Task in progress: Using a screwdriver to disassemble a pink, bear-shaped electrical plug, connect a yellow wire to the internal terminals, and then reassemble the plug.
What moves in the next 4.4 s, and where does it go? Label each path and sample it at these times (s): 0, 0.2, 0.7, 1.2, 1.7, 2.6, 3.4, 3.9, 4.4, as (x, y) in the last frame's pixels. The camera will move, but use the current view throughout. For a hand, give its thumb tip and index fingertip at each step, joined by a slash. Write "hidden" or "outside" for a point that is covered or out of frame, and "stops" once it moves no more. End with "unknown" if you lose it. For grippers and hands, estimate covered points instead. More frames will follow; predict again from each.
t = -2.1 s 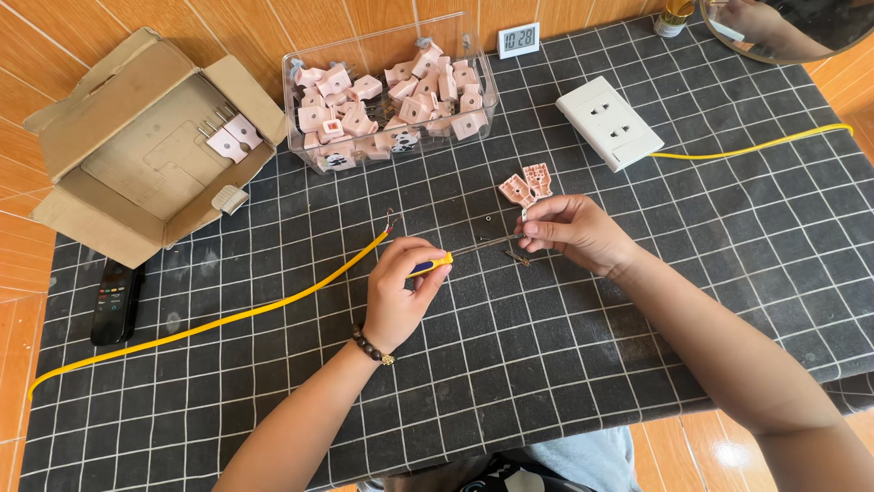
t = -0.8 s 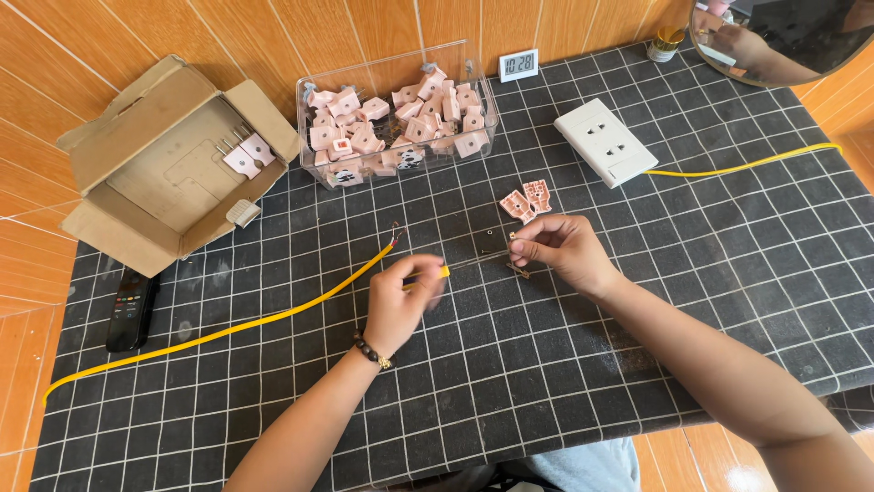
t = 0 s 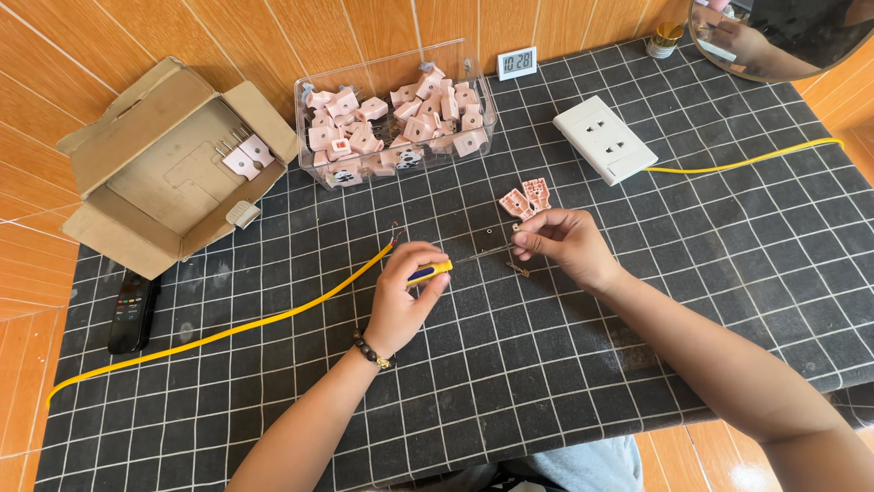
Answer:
yellow-handled screwdriver: (452, 265) (449, 266) (448, 270) (457, 276) (487, 326) stops
yellow wire with stripped end: (232, 331) (232, 331) (232, 331) (232, 331) (232, 331) (262, 338) (268, 331) (269, 333) (292, 317)
metal plug pin: (515, 236) (512, 240) (508, 242) (520, 227) (524, 218) (506, 250) (491, 277) (493, 269) (539, 205)
left hand: (446, 271)/(445, 259) (433, 262)/(440, 259) (428, 260)/(437, 267) (446, 272)/(447, 267) (482, 310)/(480, 308) (464, 290)/(466, 282) (471, 299)/(477, 290) (476, 300)/(480, 292) (454, 316)/(481, 307)
right hand: (513, 239)/(513, 234) (511, 243)/(512, 238) (508, 247)/(508, 242) (519, 226)/(518, 225) (527, 216)/(525, 215) (511, 242)/(508, 238) (495, 274)/(494, 269) (491, 266)/(488, 266) (547, 200)/(540, 202)

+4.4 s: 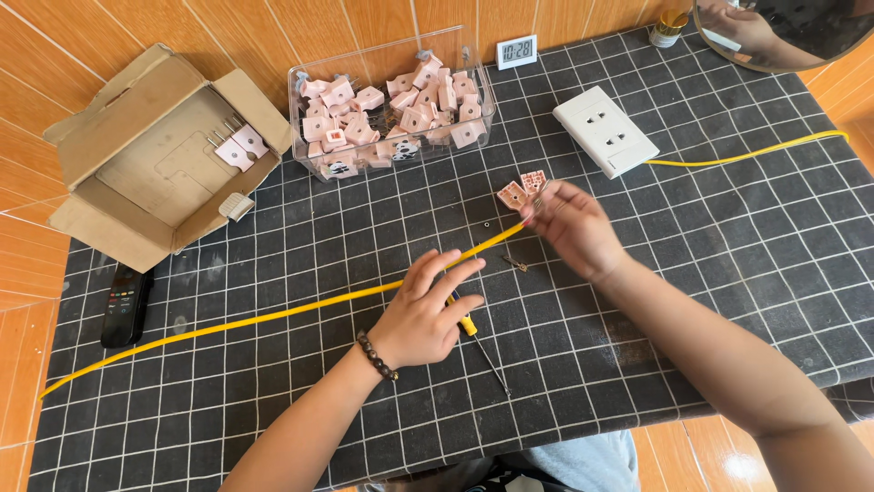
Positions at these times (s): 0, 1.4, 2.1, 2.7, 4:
yellow-handled screwdriver: (474, 335) (450, 263) stops
metal plug pin: (538, 198) (518, 224) (514, 227) stops
left hand: (451, 312)/(478, 302) (439, 272)/(441, 261) (443, 271)/(448, 252) (436, 272)/(438, 246) (446, 274)/(456, 264)
right hand: (546, 193)/(539, 195) (518, 222)/(518, 220) (514, 229)/(511, 224) stops

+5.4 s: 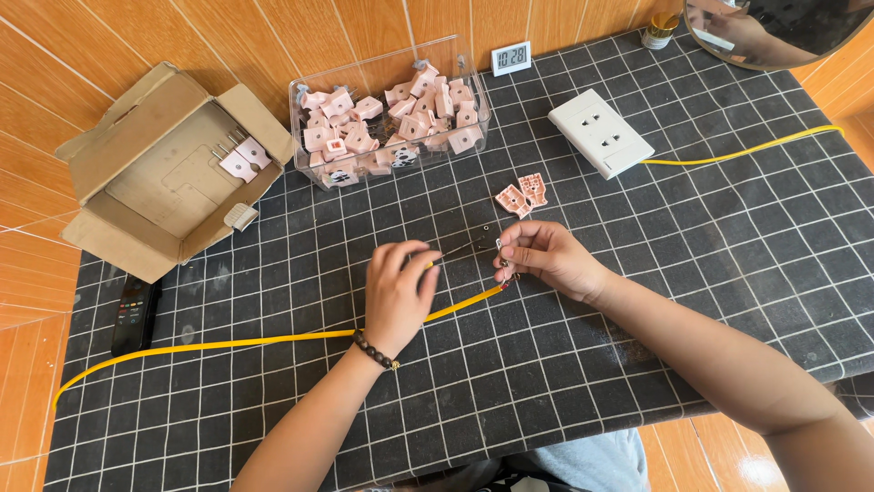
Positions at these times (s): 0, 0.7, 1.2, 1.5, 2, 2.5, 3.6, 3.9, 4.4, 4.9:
metal plug pin: (500, 251) (478, 218) (485, 223) (487, 225) (490, 223) (494, 229) stops
left hand: (432, 267)/(438, 256) (457, 285)/(463, 267) stops
right hand: (500, 253)/(495, 248) (509, 238)/(499, 237) (508, 239)/(493, 242) (502, 247)/(491, 245) (504, 245)/(498, 250) (502, 248)/(498, 261) (499, 251)/(499, 267) (503, 252)/(500, 264) (510, 258)/(512, 241) (519, 257)/(517, 251)

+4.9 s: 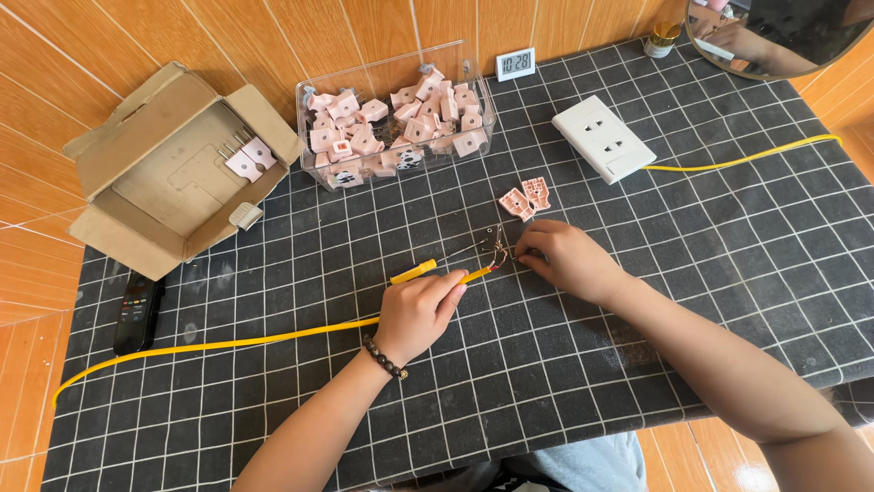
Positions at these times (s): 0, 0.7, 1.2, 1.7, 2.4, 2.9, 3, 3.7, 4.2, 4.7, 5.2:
metal plug pin: (518, 261) (515, 237) (517, 232) (511, 235) (508, 243) (504, 247) (504, 248) (501, 256) (510, 244) (513, 237) (517, 232)
left hand: (461, 286)/(467, 273) (460, 284)/(469, 272) (460, 287)/(464, 272) (459, 287)/(468, 277) (461, 289)/(470, 278) (458, 287)/(467, 277) (459, 286)/(468, 277) (460, 286)/(466, 278) (456, 275)/(451, 267) (421, 266)/(439, 256) (440, 269)/(433, 255)
right hand: (522, 260)/(520, 254) (519, 239)/(513, 232) (523, 233)/(522, 226) (522, 232)/(521, 228) (512, 244)/(513, 237) (509, 250)/(509, 243) (509, 251)/(509, 243) (511, 252)/(511, 247) (510, 248)/(510, 244) (515, 233)/(515, 231) (518, 227)/(517, 225)

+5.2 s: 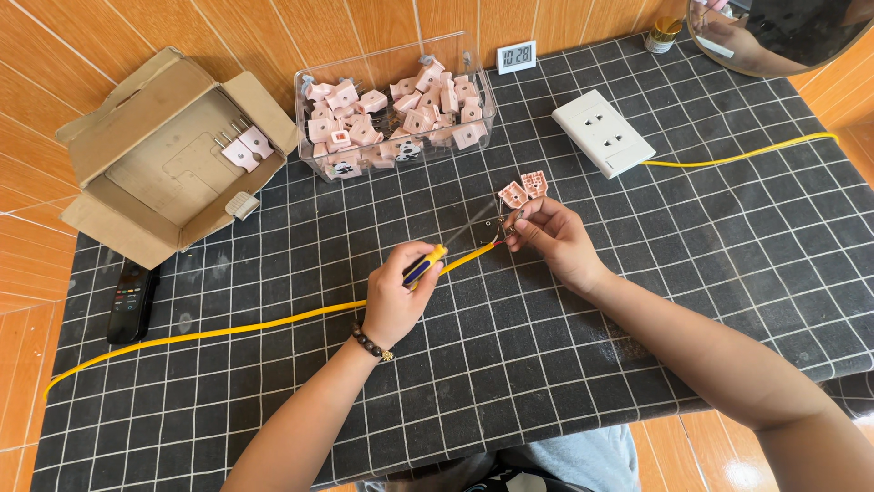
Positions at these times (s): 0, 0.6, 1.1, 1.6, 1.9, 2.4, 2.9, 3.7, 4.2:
left hand: (438, 261)/(432, 247) (434, 262)/(438, 260) (434, 261)/(441, 255) (441, 263)/(447, 252) (442, 263)/(443, 251) (431, 265)/(433, 246) (441, 268)/(449, 258) (430, 256)/(427, 258) (432, 258)/(430, 261)

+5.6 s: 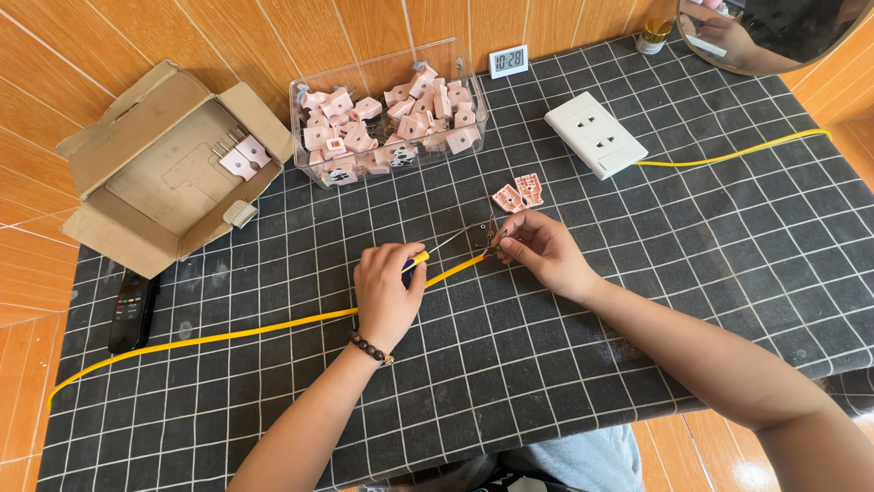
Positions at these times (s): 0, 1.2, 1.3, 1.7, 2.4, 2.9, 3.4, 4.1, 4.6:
yellow-handled screwdriver: (429, 253) (403, 235) stops
metal plug pin: (489, 234) (486, 211) (480, 207) (486, 211) (499, 231) stops
metal plug pin: (500, 241) (492, 209) (488, 207) (495, 212) (512, 232) stops
pink plug shell half: (529, 189) (528, 188) (530, 189) (537, 205) (538, 220) (546, 215) (530, 226) (510, 237) (505, 237)
left hand: (421, 266)/(422, 249) (439, 276)/(448, 259) (436, 271)/(441, 253) (436, 273)/(441, 255) (448, 285)/(457, 284) (448, 285)/(457, 284) (446, 284)/(461, 273) stops
right hand: (502, 242)/(502, 237) (529, 211)/(527, 194) (531, 214)/(529, 185) (539, 210)/(540, 198) (541, 230)/(538, 201) (548, 228)/(545, 205) (511, 243)/(517, 191) (493, 258)/(487, 234) (493, 249)/(483, 231)

